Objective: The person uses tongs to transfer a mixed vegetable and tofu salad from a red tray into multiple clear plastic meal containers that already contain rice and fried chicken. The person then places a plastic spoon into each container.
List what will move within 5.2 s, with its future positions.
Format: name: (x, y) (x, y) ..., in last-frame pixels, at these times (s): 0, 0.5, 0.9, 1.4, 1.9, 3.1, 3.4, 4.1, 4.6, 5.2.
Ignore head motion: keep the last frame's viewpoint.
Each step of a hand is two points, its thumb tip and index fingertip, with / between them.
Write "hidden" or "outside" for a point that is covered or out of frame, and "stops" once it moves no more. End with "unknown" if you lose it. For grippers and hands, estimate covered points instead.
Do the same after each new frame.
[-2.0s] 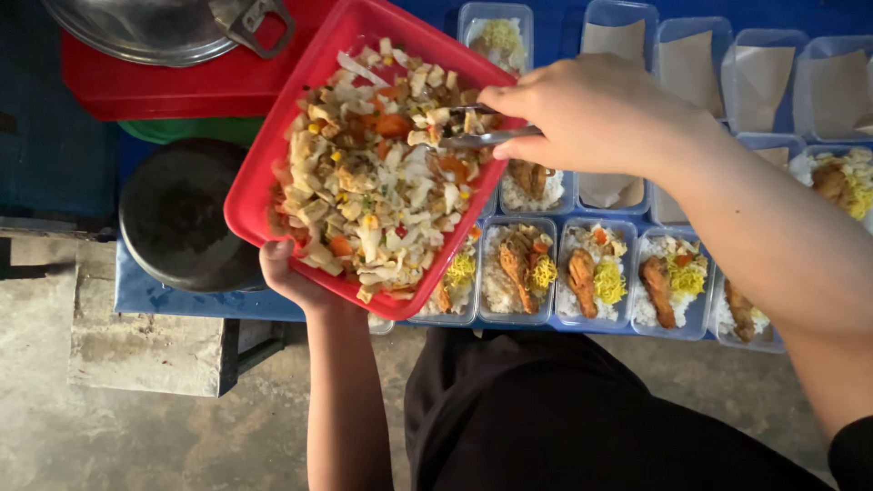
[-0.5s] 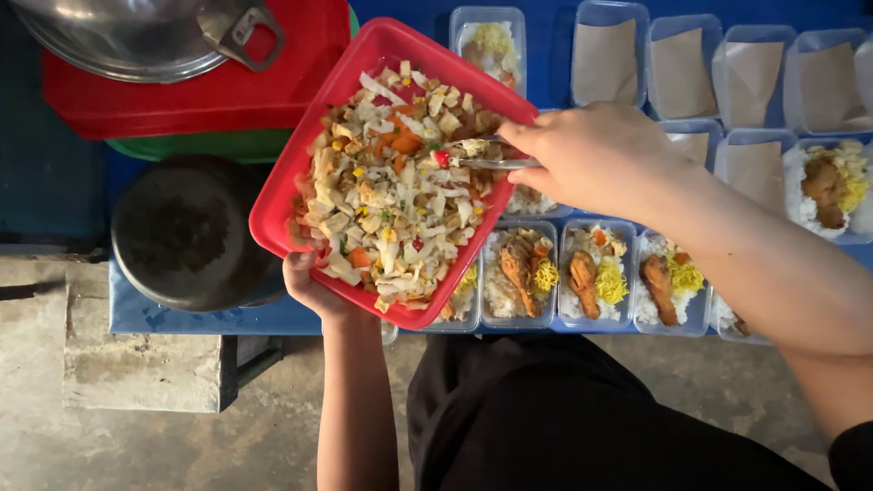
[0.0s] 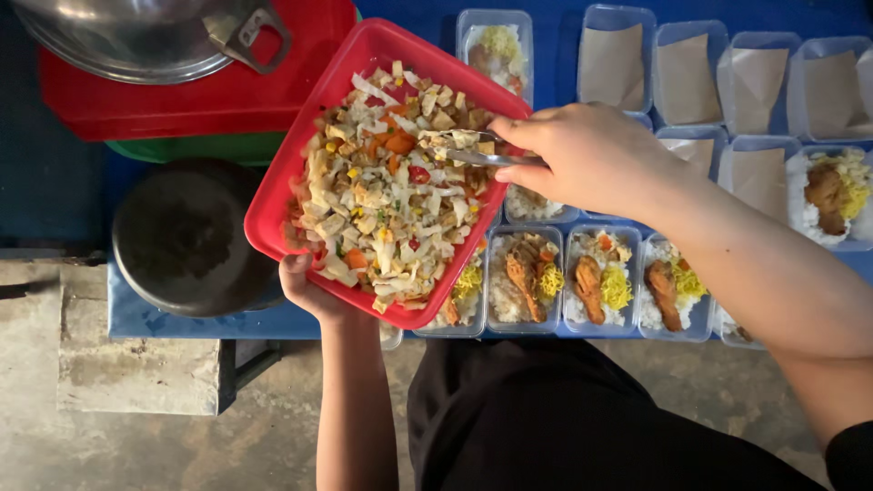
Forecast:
red plastic tray of salad: (387, 173) (346, 197) (339, 220) (337, 222) (345, 222) (417, 223) (410, 222) (410, 218) (410, 214) (375, 220)
metal tongs: (483, 149) (532, 123) (514, 153) (507, 141) (512, 147) (476, 195) (479, 188) (501, 198) (495, 207) (525, 169)
left hand: (303, 255)/(319, 192) (276, 287)/(279, 225) (269, 317)/(269, 252) (268, 315)/(265, 255) (272, 312)/(274, 250) (339, 296)/(360, 235) (330, 296)/(348, 239) (328, 298)/(343, 238) (329, 295)/(345, 234) (310, 301)/(317, 240)
right hand: (504, 175)/(499, 121) (542, 155)/(540, 104) (518, 172)/(513, 137) (522, 160)/(515, 127) (524, 169)/(520, 130) (496, 216)/(484, 165) (506, 211)/(498, 156) (515, 238)/(553, 202) (507, 234)/(534, 203) (545, 204)/(572, 186)

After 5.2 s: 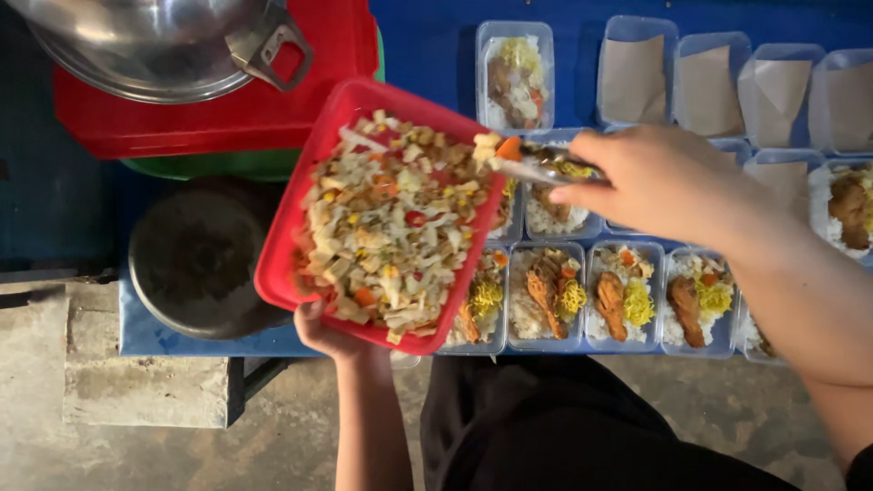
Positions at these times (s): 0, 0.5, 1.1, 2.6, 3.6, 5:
red plastic tray of salad: (383, 215) (346, 229) (350, 232) (469, 250) (431, 217) (417, 212)
metal tongs: (540, 164) (528, 158) (524, 162) (549, 244) (643, 200) (577, 208)
left hand: (319, 301)/(324, 237) (283, 325)/(282, 260) (287, 323)/(285, 262) (381, 294)/(413, 234) (374, 313)/(361, 244) (344, 299)/(346, 232)
right hand: (562, 200)/(589, 181) (538, 177)/(555, 150) (532, 175)/(547, 152) (565, 274)/(580, 237) (659, 227)/(667, 216) (583, 227)/(613, 241)

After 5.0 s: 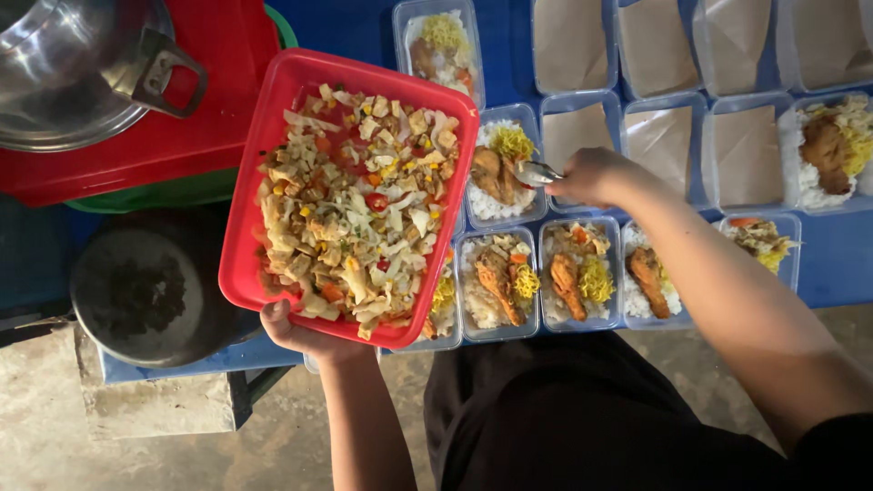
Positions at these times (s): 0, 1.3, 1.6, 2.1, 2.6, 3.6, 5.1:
red plastic tray of salad: (351, 199) (413, 196) (423, 199) (419, 201) (406, 197) (368, 208) (417, 212)
metal tongs: (539, 173) (531, 181) (512, 196) (514, 184) (519, 170) (546, 181) (552, 183)
left hand: (278, 299)/(282, 230) (327, 282)/(342, 215) (340, 286)/(356, 217) (333, 281)/(351, 216) (330, 277)/(337, 217) (301, 297)/(305, 236) (333, 293)/(345, 227)
right hand: (547, 192)/(580, 202) (551, 226)/(562, 147) (538, 228)/(534, 159) (545, 210)/(544, 156) (529, 201)/(532, 144) (547, 207)/(580, 192) (570, 228)/(578, 159)

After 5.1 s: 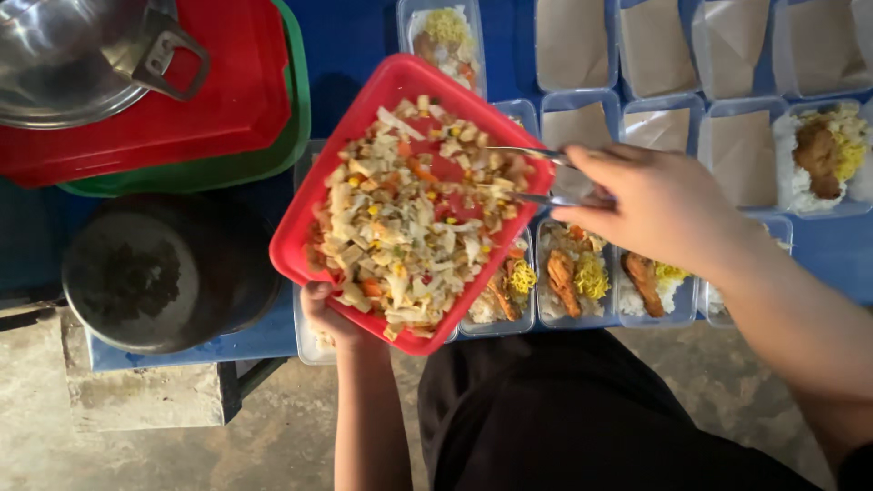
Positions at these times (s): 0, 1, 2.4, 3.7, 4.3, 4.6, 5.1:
red plastic tray of salad: (412, 205) (402, 199) (357, 198) (388, 199) (397, 195) (392, 190) (390, 189)
metal tongs: (546, 176) (496, 146) (542, 173) (476, 176) (472, 166) (472, 167) (470, 179)
left hand: (326, 284)/(338, 219) (318, 280)/(332, 216) (280, 287)/(290, 219) (298, 267)/(314, 206) (311, 254)/(332, 192) (303, 249)/(327, 188) (300, 253)/(330, 186)
right hand: (563, 221)/(572, 153) (521, 170)/(520, 123) (556, 205)/(562, 158) (515, 209)/(524, 145) (503, 195)/(513, 155) (500, 197)/(510, 154) (501, 214)/(501, 154)

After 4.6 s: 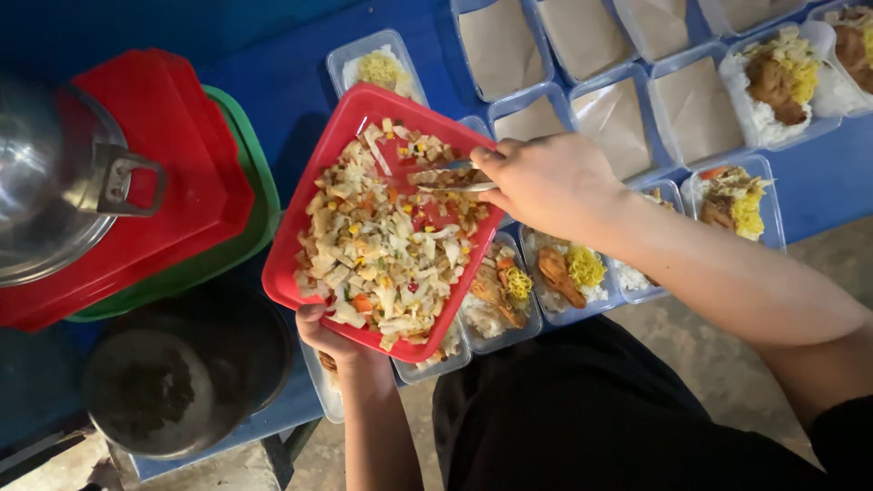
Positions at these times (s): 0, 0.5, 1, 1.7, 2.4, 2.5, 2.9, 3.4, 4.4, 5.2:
red plastic tray of salad: (386, 222) (383, 222) (397, 229) (393, 229) (336, 241) (342, 244) (347, 241) (359, 240) (383, 234) (389, 230)
metal tongs: (454, 177) (456, 190) (443, 196) (452, 195) (536, 165) (532, 162) (530, 155) (542, 130) (493, 185) (474, 190)
left hand: (318, 304)/(325, 239) (316, 310)/(327, 237) (327, 310)/(339, 240) (327, 312)/(336, 245) (279, 341)/(275, 274) (281, 342)/(276, 274) (285, 339)/(286, 271) (294, 334)/(297, 266) (317, 322)/(328, 256) (324, 316)/(330, 251)
right hand: (490, 198)/(487, 154) (495, 214)/(478, 157) (498, 200)/(461, 163) (505, 204)/(483, 164) (563, 174)/(569, 159) (562, 169)/(564, 155) (562, 164)/(571, 150) (559, 156)/(557, 117) (525, 206)/(507, 158) (508, 213)/(491, 156)

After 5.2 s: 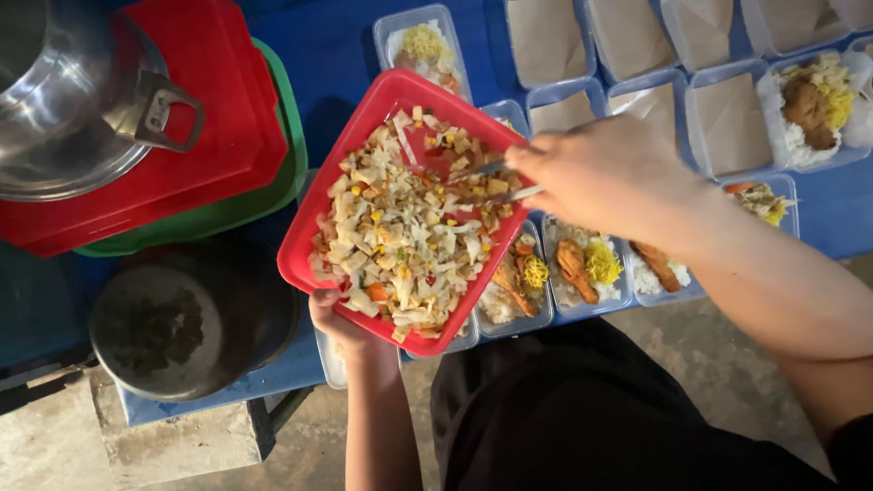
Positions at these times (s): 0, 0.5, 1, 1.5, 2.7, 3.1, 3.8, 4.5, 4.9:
red plastic tray of salad: (406, 211) (413, 214) (370, 220) (377, 219) (724, 263) outside outside outside outside
metal tongs: (496, 183) (481, 195) (578, 163) (565, 161) (743, 284) outside stops
left hand: (332, 289)/(344, 226) (339, 290)/(345, 227) (305, 300)/(311, 235) (315, 303)/(319, 240) (683, 265)/(698, 215) outside outside outside outside
right hand: (530, 208)/(520, 150) (523, 211)/(515, 166) (593, 186)/(597, 153) (583, 182)/(582, 149) (864, 357)/outside outside outside outside outside

